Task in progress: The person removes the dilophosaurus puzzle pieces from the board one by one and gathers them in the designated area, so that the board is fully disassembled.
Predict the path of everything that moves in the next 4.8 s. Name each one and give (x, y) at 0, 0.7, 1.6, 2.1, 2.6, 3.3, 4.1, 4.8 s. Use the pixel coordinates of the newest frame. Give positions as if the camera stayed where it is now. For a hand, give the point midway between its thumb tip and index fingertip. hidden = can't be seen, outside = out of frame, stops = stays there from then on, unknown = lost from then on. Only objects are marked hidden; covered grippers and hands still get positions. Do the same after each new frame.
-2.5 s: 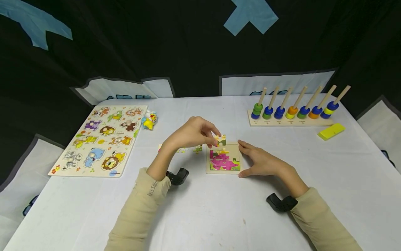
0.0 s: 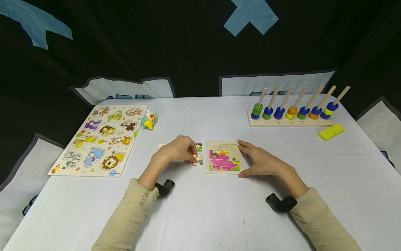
pink and yellow jigsaw piece: (223, 154) (223, 154) (223, 154) (223, 154) (224, 154) (224, 154) (226, 151) (223, 142)
left hand: (190, 160) (191, 154) (221, 152) (219, 153) (219, 153) (219, 153) (223, 149) (221, 139)

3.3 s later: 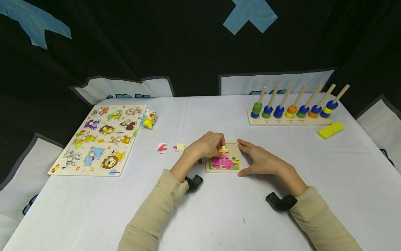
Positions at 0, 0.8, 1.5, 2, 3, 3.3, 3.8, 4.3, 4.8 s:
pink and yellow jigsaw piece: (224, 153) (226, 150) (223, 141) (216, 130) (179, 153) (181, 159) stops
left hand: (219, 152) (223, 148) (221, 138) (212, 127) (174, 150) (176, 157) stops

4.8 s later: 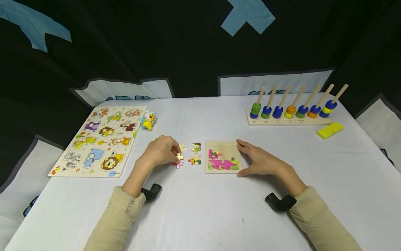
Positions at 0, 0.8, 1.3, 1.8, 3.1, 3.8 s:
left hand: (175, 158) (174, 158) (178, 152) (209, 147) stops

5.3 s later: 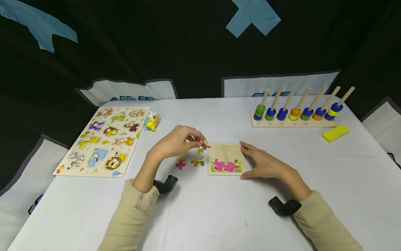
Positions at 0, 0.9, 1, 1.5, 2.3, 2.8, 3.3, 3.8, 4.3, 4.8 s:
pink and dark green jigsaw piece: (203, 144) (155, 154) (158, 157) (165, 161) stops
left hand: (198, 144) (153, 152) (154, 154) (163, 160) (165, 161) (164, 162) (164, 162) (164, 162) (196, 154) (230, 163)

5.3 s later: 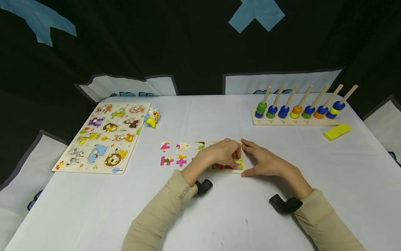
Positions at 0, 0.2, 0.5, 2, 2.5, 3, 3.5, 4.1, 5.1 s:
lime and pink corner jigsaw piece: (239, 165) (239, 165) (239, 165) (241, 163) (243, 149) (238, 141) (225, 144) (201, 161) (199, 172)
left hand: (232, 163) (232, 163) (232, 163) (236, 163) (240, 148) (235, 138) (223, 138) (197, 157) (195, 168)

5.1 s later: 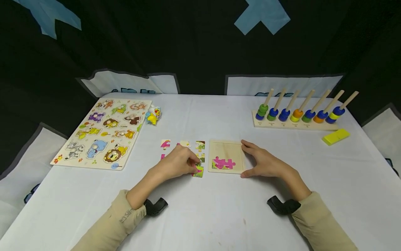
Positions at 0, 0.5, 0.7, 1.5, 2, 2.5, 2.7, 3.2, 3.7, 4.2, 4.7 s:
mostly pink jigsaw piece: (229, 164) (229, 164) (229, 164) (229, 164) (229, 164) (229, 164) (229, 164) (229, 164) (229, 164) (230, 162) (212, 156)
left hand: (195, 167) (195, 169) (193, 170) (194, 174) (194, 173) (194, 172) (195, 171) (220, 162) (223, 165) (224, 160) (204, 155)

